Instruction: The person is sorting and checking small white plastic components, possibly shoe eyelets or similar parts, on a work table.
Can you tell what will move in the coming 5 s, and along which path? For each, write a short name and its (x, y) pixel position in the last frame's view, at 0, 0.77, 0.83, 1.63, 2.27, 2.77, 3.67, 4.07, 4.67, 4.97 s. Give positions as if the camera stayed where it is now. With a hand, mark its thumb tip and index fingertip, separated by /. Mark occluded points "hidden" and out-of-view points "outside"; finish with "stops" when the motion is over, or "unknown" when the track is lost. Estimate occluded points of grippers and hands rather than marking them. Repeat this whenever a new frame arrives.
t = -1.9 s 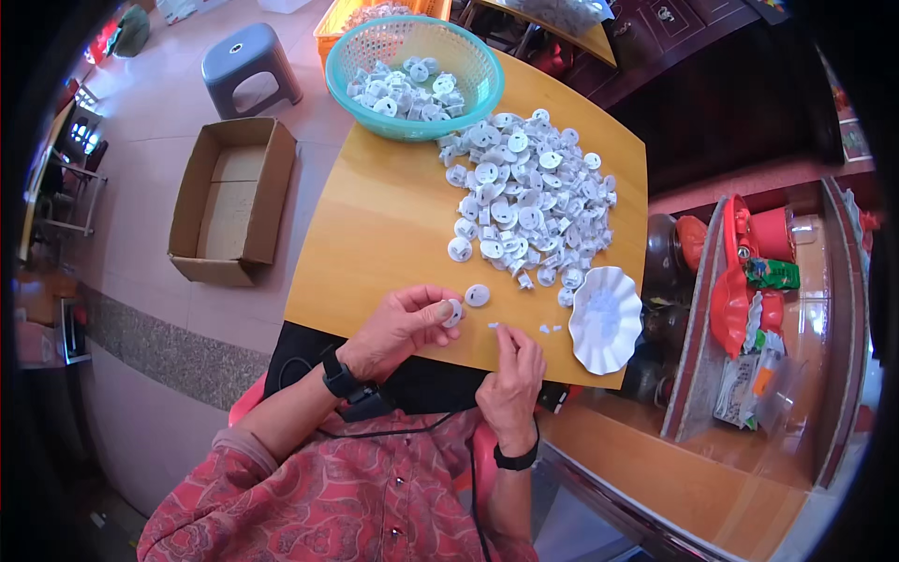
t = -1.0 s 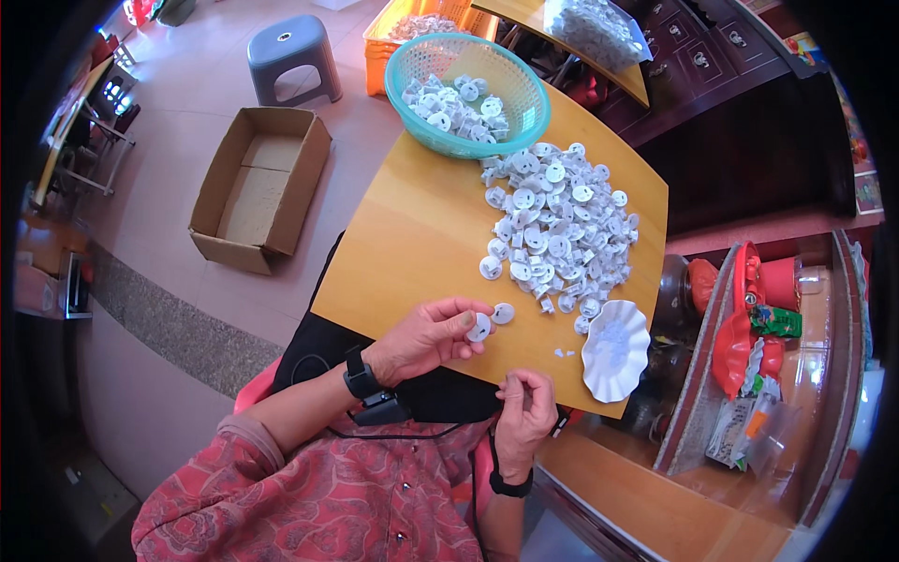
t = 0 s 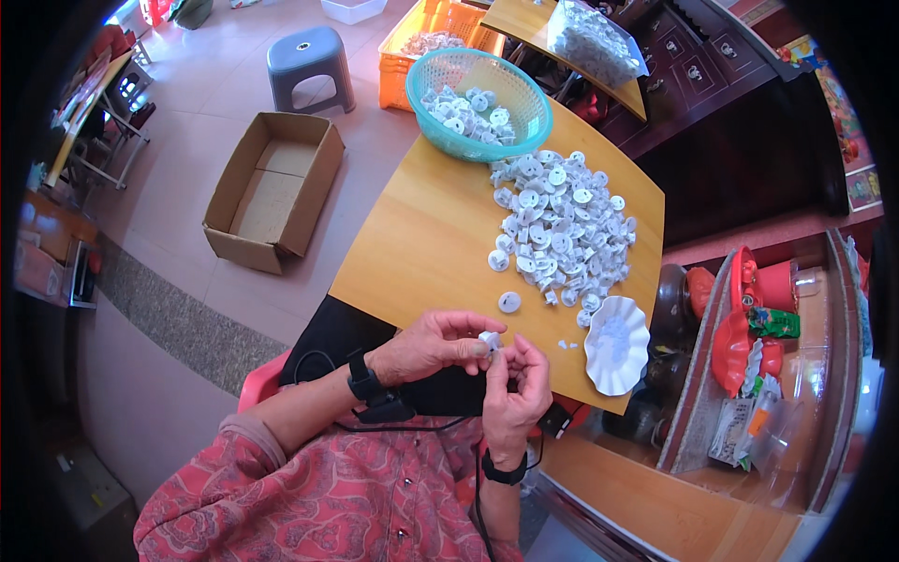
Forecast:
round white plastic part: (508, 302) (508, 302) (508, 302) (508, 302) (508, 302) (508, 302) (508, 302) (510, 304) (504, 319) (506, 326)
tiny translucent plastic insert: (573, 346) (573, 346) (573, 346) (573, 346) (573, 346) (573, 346) (568, 353) (534, 370) (536, 360) (528, 342)
left hand: (482, 345)/(501, 330) (481, 352)/(500, 339) (482, 351)/(500, 338) (488, 334)/(504, 325) (466, 119)/(477, 138) (489, 238)/(490, 231) (488, 309)/(493, 295) (504, 312)/(501, 298) (501, 323)/(491, 318) (502, 327)/(508, 316)
right hand: (499, 355)/(517, 339) (496, 355)/(515, 341) (496, 355)/(513, 340) (505, 337)/(516, 335) (527, 364)/(535, 363) (555, 370)/(560, 363) (556, 374)/(566, 355) (515, 386)/(531, 371) (538, 365)/(538, 368) (529, 348)/(530, 347)

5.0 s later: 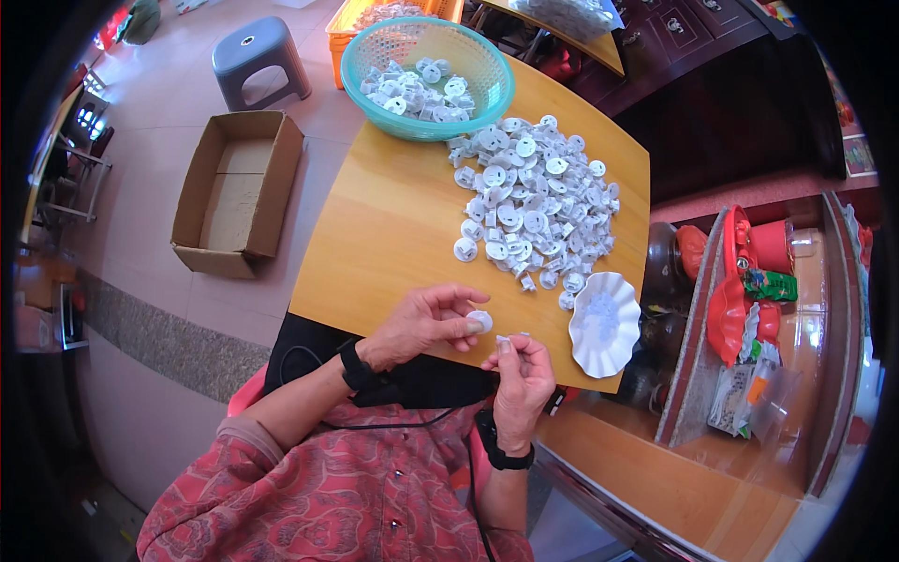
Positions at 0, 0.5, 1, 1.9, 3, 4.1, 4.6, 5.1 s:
round white plastic part: (479, 322) (485, 330) (488, 330) (479, 332) (477, 331) (453, 176) hidden hidden
left hand: (475, 322)/(482, 307) (471, 320)/(488, 312) (473, 331)/(491, 313) (472, 342)/(486, 326) (473, 340)/(487, 322) (450, 183)/(456, 170) (431, 108)/(401, 89) (479, 326)/(482, 315)
right hand: (506, 342)/(508, 340) (494, 342)/(502, 345) (498, 340)/(504, 344) (493, 335)/(492, 341) (489, 338)/(493, 341) (517, 339)/(516, 341) (533, 350)/(536, 343) (535, 353)/(536, 335)

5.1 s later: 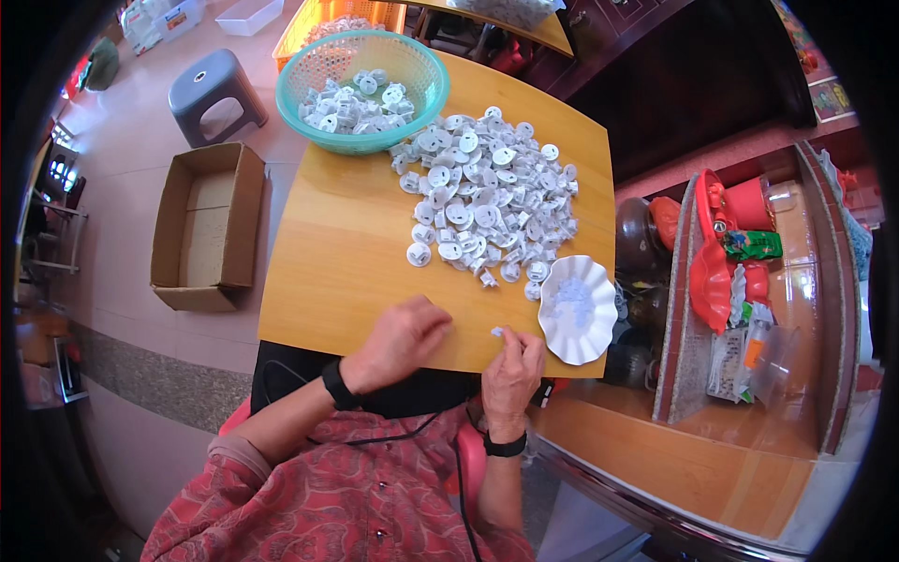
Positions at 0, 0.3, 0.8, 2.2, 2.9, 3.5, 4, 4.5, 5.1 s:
round white plastic part: (487, 278) (487, 278) (487, 278) (475, 275) (463, 331) (459, 331) stops
left hand: (444, 329)/(447, 318) (472, 353)/(489, 335) (467, 349)/(482, 332) (480, 305)/(481, 291) (453, 328)/(472, 312) (445, 335)/(463, 308) (448, 348)/(459, 321) stops
right hand: (509, 348)/(507, 331) (504, 349)/(507, 331) (507, 351)/(512, 338) (491, 366)/(497, 363) (479, 338)/(481, 338) (476, 337)/(483, 343) (474, 340)/(481, 349) stops

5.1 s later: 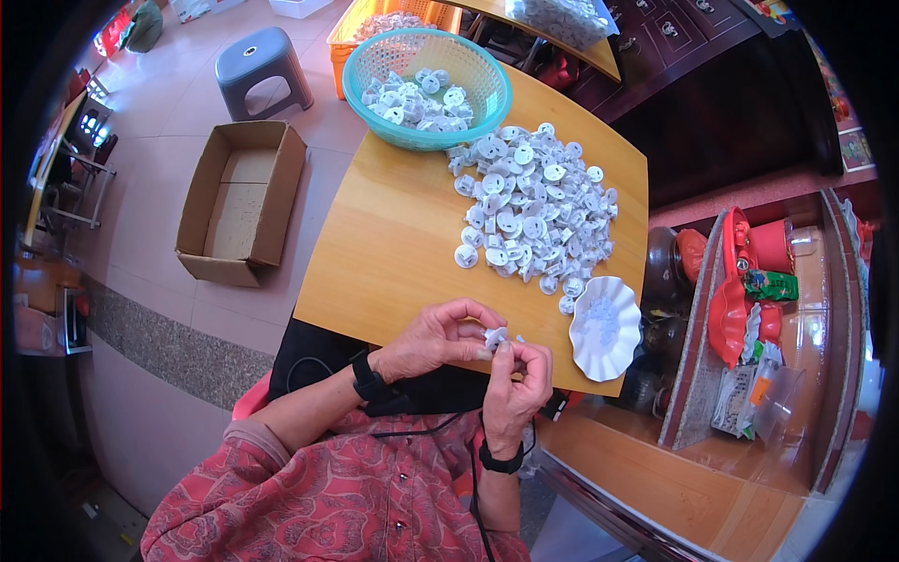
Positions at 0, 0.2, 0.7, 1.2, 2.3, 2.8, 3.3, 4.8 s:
round white plastic part: (496, 339) (495, 340) (490, 342) (489, 342) (485, 282) hidden hidden hidden
round white plastic part: (466, 256) (466, 256) (466, 256) (466, 256) (466, 256) (466, 256) (469, 255) (483, 331)
tiny translucent plastic insert: (520, 339) (520, 339) (520, 339) (520, 339) (520, 339) (520, 339) (518, 342) (494, 340)
left hand: (484, 352)/(493, 326) (483, 355)/(495, 329) (480, 357)/(494, 332) (483, 351)/(495, 331) (479, 293)/(493, 271) (426, 143)/(412, 122) (468, 268)/(469, 248) (467, 334)/(486, 314)
right hand: (505, 344)/(510, 352) (506, 344)/(512, 352) (499, 346)/(504, 352) (500, 345)/(503, 352) (519, 344)/(517, 348) (529, 360)/(533, 351) (512, 361)/(526, 342) (499, 343)/(501, 343)

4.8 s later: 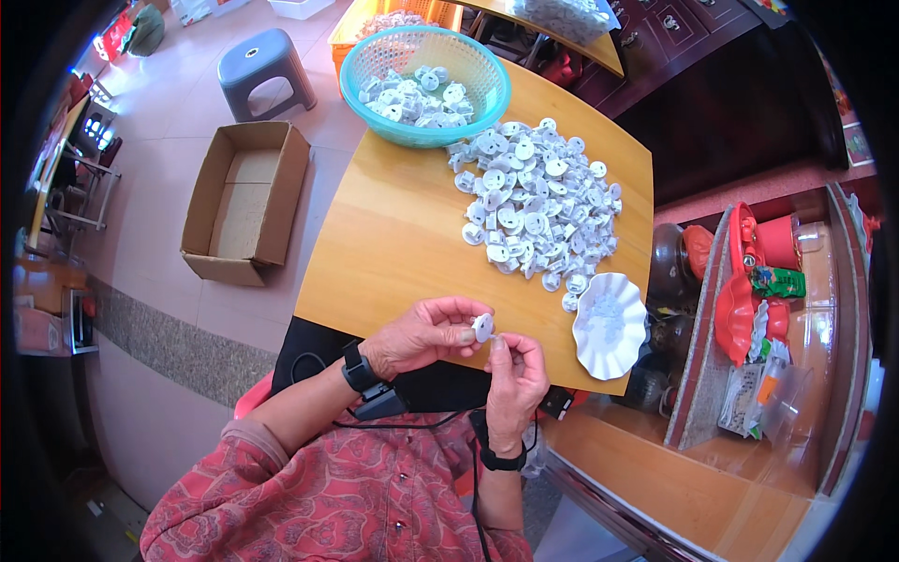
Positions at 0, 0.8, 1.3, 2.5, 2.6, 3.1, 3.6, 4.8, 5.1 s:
round white plastic part: (483, 327) (487, 333) (486, 336) (490, 326) (481, 302) hidden hidden hidden hidden
round white plastic part: (473, 233) (473, 233) (473, 233) (473, 233) (473, 233) (473, 233) (471, 236) (471, 279) (471, 279)
left hand: (467, 331)/(488, 311) (472, 333)/(492, 320) (475, 337)/(492, 323) (480, 325)/(496, 314) (476, 301)/(491, 293) (424, 96)/(422, 106) (454, 239)/(454, 222) (461, 193)/(479, 169) (450, 228)/(469, 213)
right hand: (500, 340)/(502, 340) (498, 342)/(497, 344) (495, 342)/(494, 346) (511, 341)/(509, 343) (530, 354)/(530, 354) (580, 533)/(597, 523) (566, 500)/(578, 491) (571, 471)/(573, 468) (572, 465)/(571, 462)

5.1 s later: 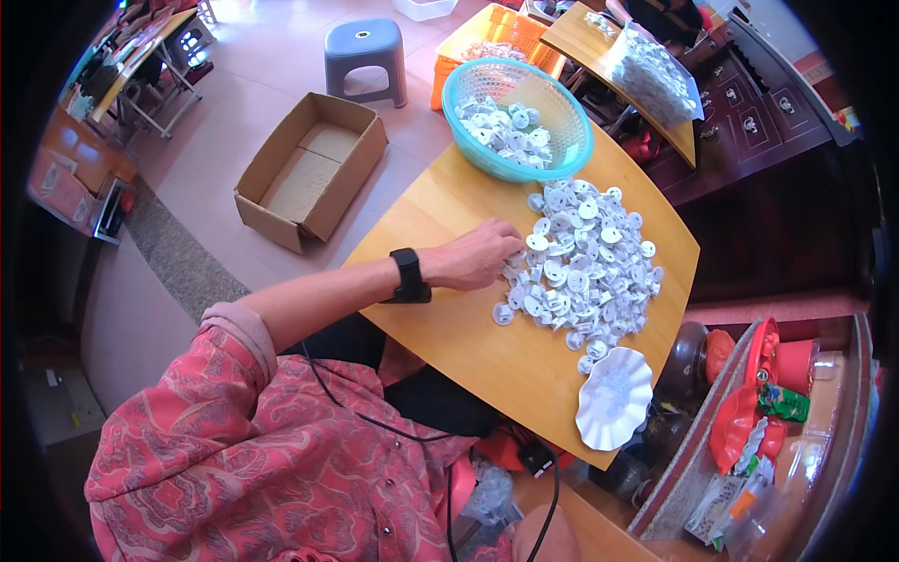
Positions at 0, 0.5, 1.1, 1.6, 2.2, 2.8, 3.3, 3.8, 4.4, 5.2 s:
round white plastic part: (511, 267) (501, 286) (487, 280) (487, 280) (487, 280) (487, 280) (487, 280) (487, 280) (493, 280) (485, 330)
pinch of tiny translucent plastic inserts: hidden hidden hidden hidden (573, 379) (559, 374) (542, 373) stops
left hand: (497, 260)/(519, 252) (489, 295)/(509, 276) (450, 301)/(462, 271) (444, 300)/(455, 280) (443, 300)/(456, 283) unknown
right hand: (543, 512)/(543, 509) (556, 491)/(553, 490) (592, 447)/(597, 438) (558, 397)/(603, 382) (564, 395)/(581, 382) (555, 412)/(563, 393) (539, 409)/(547, 389) (551, 427)/(561, 413) (520, 429)/(534, 414) (523, 383)/(524, 379)

